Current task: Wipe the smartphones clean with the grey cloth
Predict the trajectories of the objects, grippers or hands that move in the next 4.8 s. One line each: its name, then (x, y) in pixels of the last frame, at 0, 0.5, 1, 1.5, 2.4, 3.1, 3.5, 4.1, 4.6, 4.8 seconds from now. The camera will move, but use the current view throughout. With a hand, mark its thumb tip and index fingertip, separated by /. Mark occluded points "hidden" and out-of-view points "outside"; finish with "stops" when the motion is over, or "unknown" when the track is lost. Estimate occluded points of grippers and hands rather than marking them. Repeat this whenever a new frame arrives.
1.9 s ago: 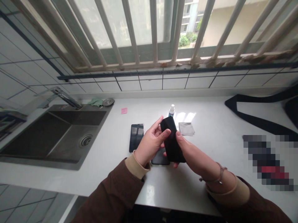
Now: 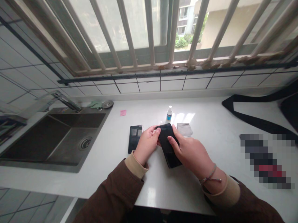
black smartphone: (169, 146) (169, 144) (170, 149) (159, 134) (158, 135) (163, 149) (168, 148) (169, 146) (173, 146) (175, 148)
black phone case: (168, 146) (168, 145) (170, 149) (160, 134) (159, 135) (163, 149) (167, 149) (169, 147) (174, 147) (174, 148)
smartphone with light-edged clear case: (135, 139) (135, 139) (135, 139) (135, 139) (135, 139) (135, 139) (136, 138) (138, 138) (142, 140) (148, 140)
left hand: (162, 128)/(165, 128) (158, 125)/(160, 128) (160, 127)/(162, 131) (146, 123)/(148, 124) (144, 117)/(145, 120) (156, 124)/(155, 128) (154, 128)/(150, 124) (143, 134)/(139, 129) (148, 134)/(144, 128) (155, 135)/(152, 127)
right hand: (169, 139)/(172, 126) (174, 134)/(171, 139) (175, 130)/(168, 148) (176, 134)/(176, 155) (163, 148)/(175, 156) (164, 145)/(162, 143) (166, 143)/(164, 140) (170, 142)/(171, 132) (175, 141)/(178, 129) (175, 140)/(179, 130)

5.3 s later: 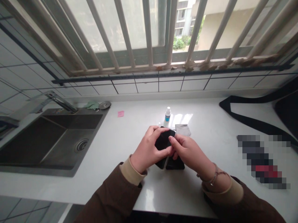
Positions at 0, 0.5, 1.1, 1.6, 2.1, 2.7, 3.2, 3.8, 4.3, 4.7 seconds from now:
smartphone with light-edged clear case: (164, 147) (167, 162) (157, 137) (160, 130) (161, 128) (167, 139) (159, 147) (149, 144) (149, 148) (149, 148)
left hand: (170, 146)/(168, 130) (160, 130)/(160, 145) (142, 120)/(145, 132) (140, 121)/(147, 131) (145, 122)/(148, 125) (158, 128)/(158, 138) (164, 134)/(155, 126) (153, 133)/(146, 127) (155, 136)/(148, 133) (155, 137)/(148, 134)
right hand: (168, 137)/(170, 147) (166, 141)/(166, 150) (168, 137)/(167, 152) (167, 143)/(169, 154) (165, 142)/(175, 165) (171, 134)/(169, 146) (161, 145)/(167, 157) (169, 140)/(169, 135) (180, 130)/(180, 124) (184, 125)/(185, 125)

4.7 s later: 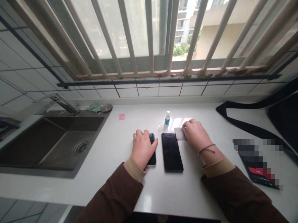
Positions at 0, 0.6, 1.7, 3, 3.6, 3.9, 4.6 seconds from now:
grey cloth: (182, 134) (182, 128) stops
right hand: (183, 128)/(184, 129) (178, 121)/(177, 121) (169, 109)/(167, 108) (165, 115)/(166, 113) (165, 117)/(166, 109) (164, 117)/(167, 108) (162, 144)/(163, 135)

